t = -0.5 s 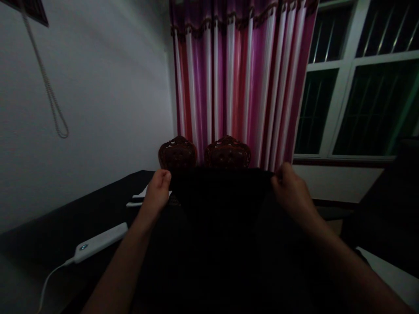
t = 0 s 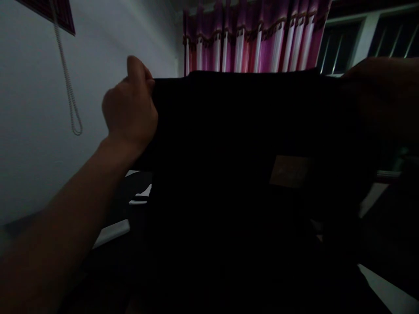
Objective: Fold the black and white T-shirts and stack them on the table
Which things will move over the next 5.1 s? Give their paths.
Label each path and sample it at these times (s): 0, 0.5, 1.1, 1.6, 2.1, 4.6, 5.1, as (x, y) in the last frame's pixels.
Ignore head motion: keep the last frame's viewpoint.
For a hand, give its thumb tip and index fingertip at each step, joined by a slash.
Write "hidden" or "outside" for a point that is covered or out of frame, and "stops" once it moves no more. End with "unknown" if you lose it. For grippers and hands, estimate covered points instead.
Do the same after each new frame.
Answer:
black North Face T-shirt: (236, 192) (228, 202) (231, 224) (238, 232) (237, 234) hidden (210, 236)
left hand: (151, 83)/(146, 71) (191, 144)/(184, 140) (216, 215)/(214, 207) (235, 227)/(237, 219) (270, 267)/(271, 266) unknown

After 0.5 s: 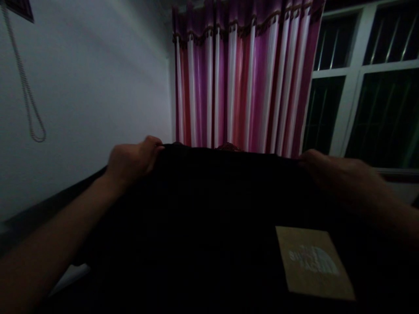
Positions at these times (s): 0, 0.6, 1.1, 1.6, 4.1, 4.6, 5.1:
black North Face T-shirt: (219, 235) (230, 248) (239, 262) (238, 264) hidden (203, 266) (206, 259)
left hand: (163, 148)/(156, 142) (210, 238)/(208, 225) (235, 259)/(237, 245) outside unknown
right hand: (287, 167)/(291, 166) (276, 227)/(275, 219) (297, 224)/(300, 220) (300, 227)/(309, 228) unknown

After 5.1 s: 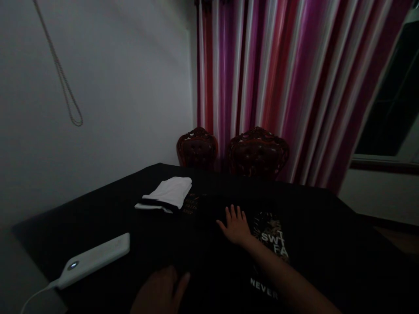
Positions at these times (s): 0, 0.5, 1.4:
black North Face T-shirt: (239, 257) (240, 246) (268, 262)
right hand: (217, 222)/(227, 209) (218, 219)/(228, 208) (251, 197)/(251, 194)

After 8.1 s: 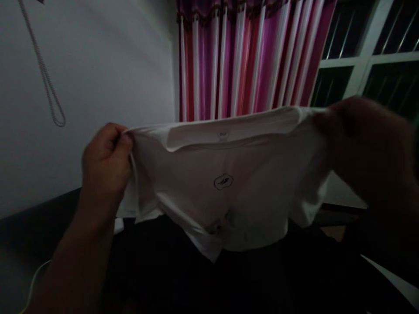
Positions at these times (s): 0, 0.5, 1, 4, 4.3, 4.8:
white T-shirt with blue logo: (226, 188) (235, 191) (221, 220) (214, 232) (212, 230) (212, 220)
left hand: (134, 139)/(136, 144) (152, 104)/(149, 102) unknown

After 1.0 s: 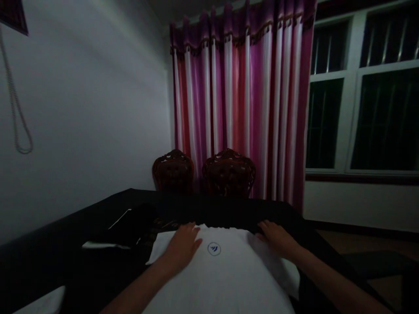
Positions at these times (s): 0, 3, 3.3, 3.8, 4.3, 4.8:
white T-shirt with blue logo: (219, 275) (206, 306) (207, 294) (206, 274) stops
right hand: (257, 232)/(257, 225) (202, 247)/(207, 231) (199, 251)/(208, 231) (198, 249)/(207, 226) (185, 251)/(178, 242) (207, 216)/(206, 211)

